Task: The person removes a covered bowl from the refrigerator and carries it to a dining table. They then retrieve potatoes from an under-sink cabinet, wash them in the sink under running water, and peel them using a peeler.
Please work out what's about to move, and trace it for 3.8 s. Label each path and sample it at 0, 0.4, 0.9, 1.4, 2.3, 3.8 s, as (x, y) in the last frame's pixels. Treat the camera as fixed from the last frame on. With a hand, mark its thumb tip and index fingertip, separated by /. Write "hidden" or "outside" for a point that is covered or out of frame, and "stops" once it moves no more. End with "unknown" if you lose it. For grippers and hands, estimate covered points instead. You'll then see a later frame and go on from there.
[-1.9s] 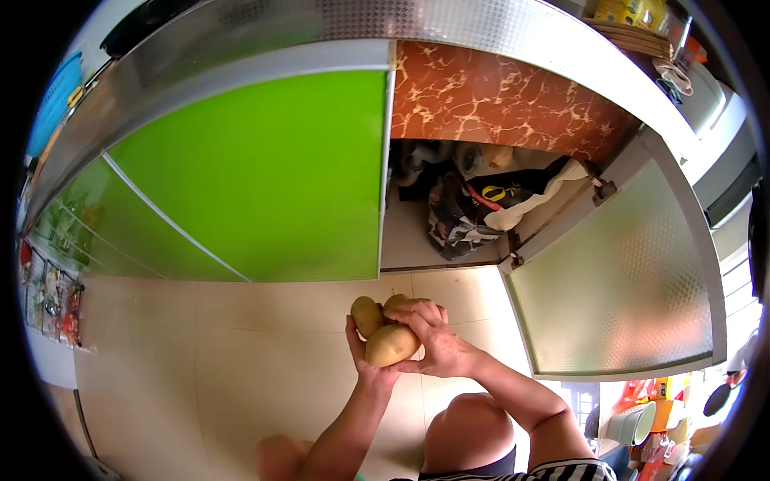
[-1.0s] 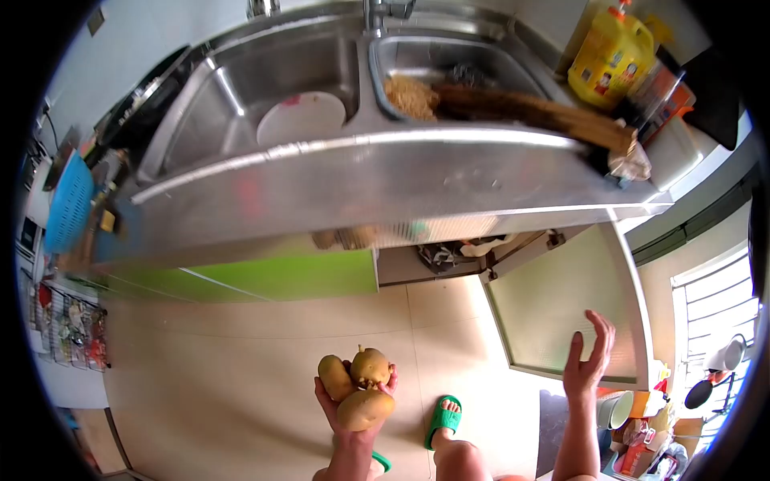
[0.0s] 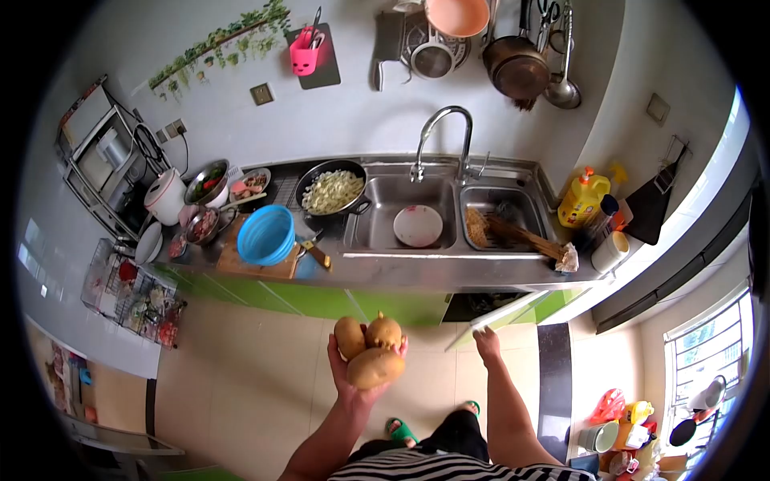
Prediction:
large oval potato: (375, 368) (392, 301) (417, 237) (401, 214) (403, 210) (395, 218)
small oblong potato: (349, 338) (365, 275) (390, 217) (386, 210) (404, 195) (392, 202)
round sprouted potato: (384, 333) (392, 271) (406, 214) (401, 211) (420, 201) (409, 207)
green cabinet door: (496, 320) (507, 294) hidden hidden hidden hidden
dark wooden board: (527, 239) (527, 239) (527, 239) (527, 239) (538, 223) (556, 234)
left hand: (334, 333)/(364, 325) (347, 271)/(377, 264) (377, 211)/(399, 214) (377, 205)/(399, 208) (396, 189)/(415, 195) (382, 197)/(401, 202)
right hand: (474, 333)/(483, 328) (438, 294)/(429, 292) (422, 223)/(417, 232) (393, 208)/(409, 198) (541, 244)/(553, 233) (495, 211)/(496, 207)

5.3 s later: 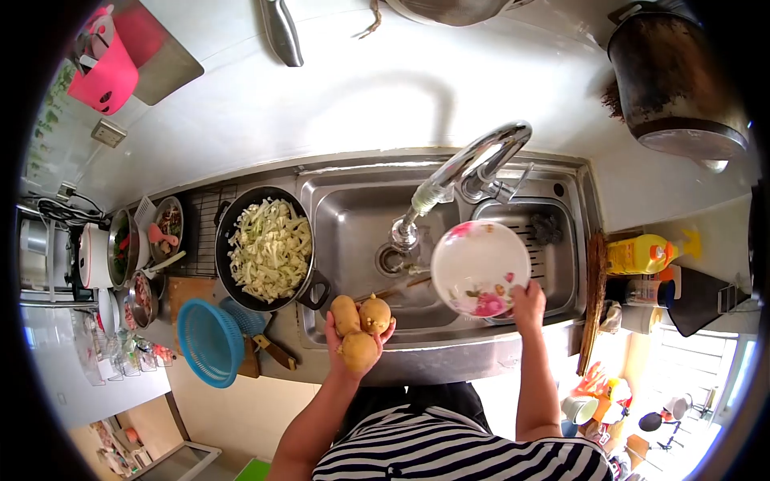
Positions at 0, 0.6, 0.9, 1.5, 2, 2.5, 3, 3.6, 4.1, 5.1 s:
large oval potato: (359, 351) (356, 352) (352, 353) (352, 359) (369, 342) (377, 291) (387, 284) (390, 301) hidden hidden
small oblong potato: (345, 315) (343, 319) (338, 321) (337, 326) (355, 308) (364, 268) (372, 252) (372, 274) (362, 276) (370, 280)
round sprouted potato: (375, 315) (373, 318) (358, 308) (358, 318) (382, 310) (369, 262) hidden hidden (338, 260) (338, 260)
white floral bowl: (480, 268) (527, 260) stops
wooden chopsticks: (399, 287) (399, 287) (399, 287) (418, 270) (547, 277) (542, 271) (537, 267) stops
left hand: (329, 312)/(358, 306) (327, 315)/(355, 309) (323, 317)/(349, 309) (322, 324)/(345, 316) (340, 305)/(370, 300) (351, 262)/(377, 258) (361, 247)/(385, 250) (358, 268)/(368, 271) (369, 267)/(358, 271) (366, 265)/(363, 275)
right hand: (519, 289)/(518, 290) (539, 284)/(540, 287) (416, 285)/(412, 280) (429, 288)/(432, 286) (541, 247)/(544, 251) (526, 173)/(530, 172) (384, 246)/(379, 251) (384, 265)/(385, 259) (371, 275)/(370, 269) (385, 268)/(393, 272)

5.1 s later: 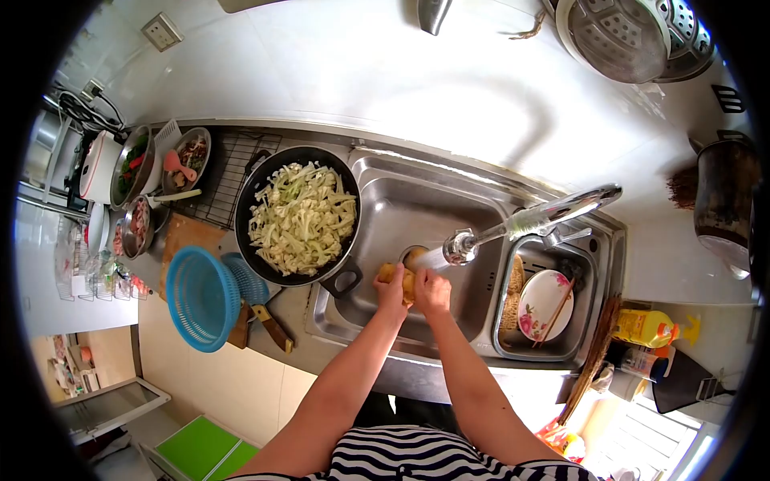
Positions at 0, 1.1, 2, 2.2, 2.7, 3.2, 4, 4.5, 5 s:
small oblong potato: (396, 280) (381, 275) (381, 275) (381, 275) (379, 272) (409, 267) (424, 271) hidden hidden
round sprouted potato: (415, 257) (409, 256) (416, 279) (415, 280) (401, 303) stops
left hand: (397, 263)/(388, 272) (404, 311)/(406, 290) (408, 270)/(403, 272) (408, 271)/(400, 272) (401, 281)/(390, 265) (412, 264)/(411, 258) (415, 263)/(416, 278) (426, 262)/(421, 269) (423, 263)/(422, 265)
right hand: (415, 272)/(421, 278) (417, 251)/(420, 240) (417, 273)/(426, 275) (417, 276)/(424, 279) (422, 296)/(428, 296) (417, 268)/(414, 269) (434, 255)/(431, 254) (428, 268)/(433, 262) (433, 254)/(434, 252)

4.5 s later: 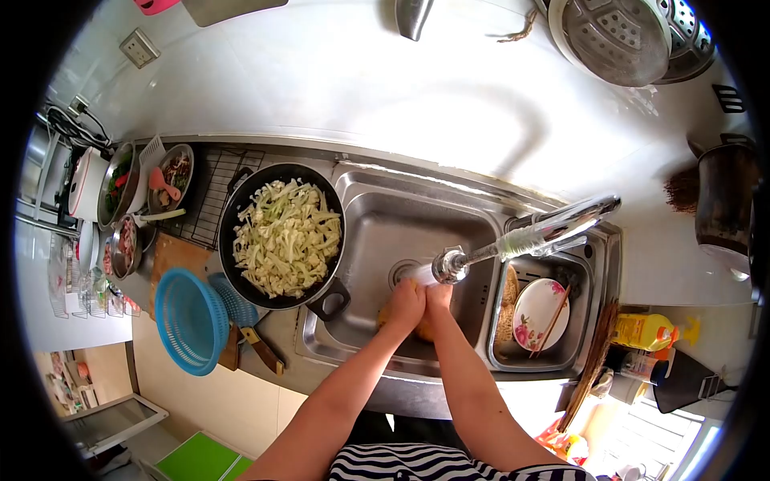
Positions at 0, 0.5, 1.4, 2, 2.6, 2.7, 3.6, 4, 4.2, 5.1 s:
large oval potato: (425, 328) (425, 328) (417, 306) (410, 288) (418, 296) (426, 295) (397, 338) (361, 353) (345, 371) (346, 370)
left hand: (416, 278)/(411, 284) (413, 277)/(413, 279) (404, 268)/(406, 267) (403, 271)/(412, 282) (412, 268)/(420, 288) (420, 274)/(425, 289) (409, 319)/(395, 308) (381, 330)/(379, 318) (370, 345)/(374, 331) (367, 352)/(376, 337)
right hand: (420, 281)/(424, 276) (424, 269)/(424, 266) (409, 270)/(414, 274) (416, 269)/(425, 262) (419, 269)/(421, 267) (433, 278)/(431, 273) (538, 262)/(530, 251) (431, 317)/(425, 302) unknown

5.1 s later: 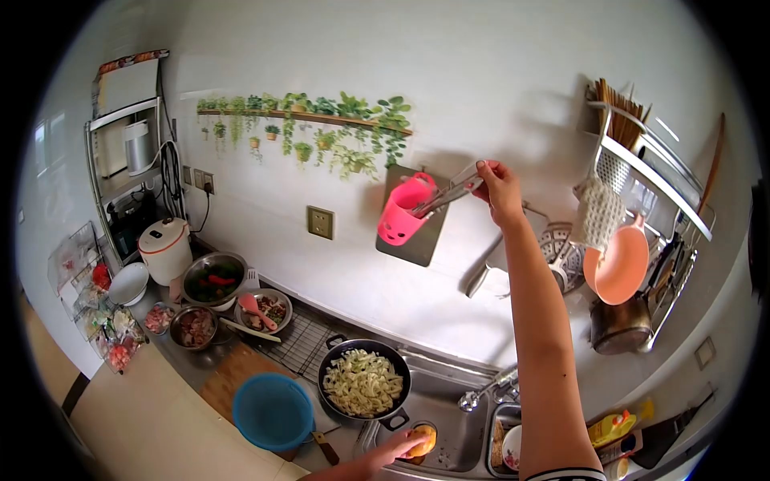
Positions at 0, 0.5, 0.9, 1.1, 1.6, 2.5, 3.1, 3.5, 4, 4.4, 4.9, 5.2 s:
large oval potato: (421, 440) (431, 433) (434, 426) (437, 433) (442, 437) (437, 437) (423, 437) (430, 437) stops
metal peeler: (451, 192) (456, 356) (450, 443) (447, 452) (448, 452) (443, 442) (428, 437) (433, 439) (439, 440) (451, 444) stops
left hand: (429, 436)/(425, 438) (428, 420)/(434, 425) (425, 414)/(445, 419) (430, 421)/(446, 426) (436, 427)/(448, 430) (446, 445)/(437, 434) (432, 442)/(423, 434) (438, 446)/(426, 425) (437, 444)/(428, 437) (444, 450)/(435, 431) (429, 450)/(429, 428) (428, 448)/(433, 426)
right hand: (478, 162)/(476, 168) (547, 305)/(538, 311) (454, 456)/(461, 455) (444, 468)/(452, 464) (448, 460)/(453, 453) (455, 451)/(456, 452) (440, 442)/(438, 448) (438, 448)/(437, 450) (454, 443)/(453, 447) (460, 445)/(457, 449) (454, 443)/(452, 446) (454, 446)/(452, 449)

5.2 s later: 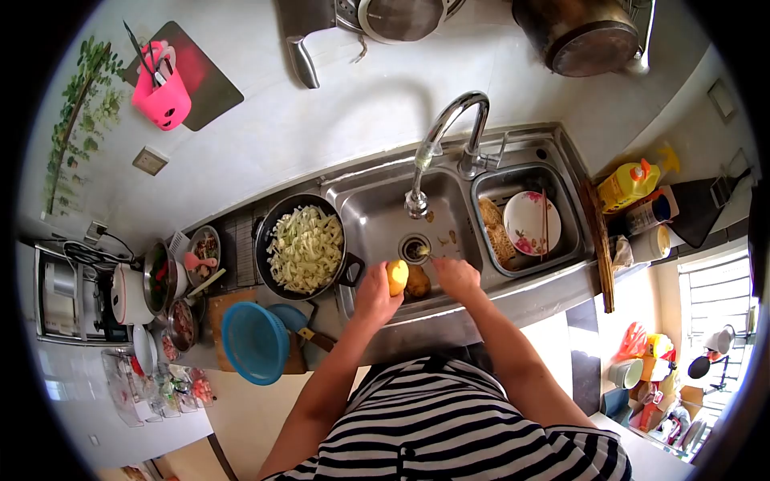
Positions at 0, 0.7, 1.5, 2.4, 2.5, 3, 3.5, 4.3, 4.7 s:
metal peeler: (430, 256) (425, 257) (427, 259) (413, 275) (413, 272) (430, 261) (430, 258) stops
left hand: (399, 291)/(386, 262) (407, 286)/(390, 263) (399, 278)/(389, 267) (384, 272)/(394, 272) (384, 273)/(398, 275) (382, 269)/(406, 271) (377, 264)/(400, 270) stops
right hand: (436, 268)/(438, 269) (428, 271)/(431, 273) (434, 264)/(440, 271) (420, 284)/(426, 290) (422, 275)/(427, 280) (433, 265)/(436, 269) (430, 274)/(437, 278) (435, 263)/(440, 266) (431, 265)/(437, 267)

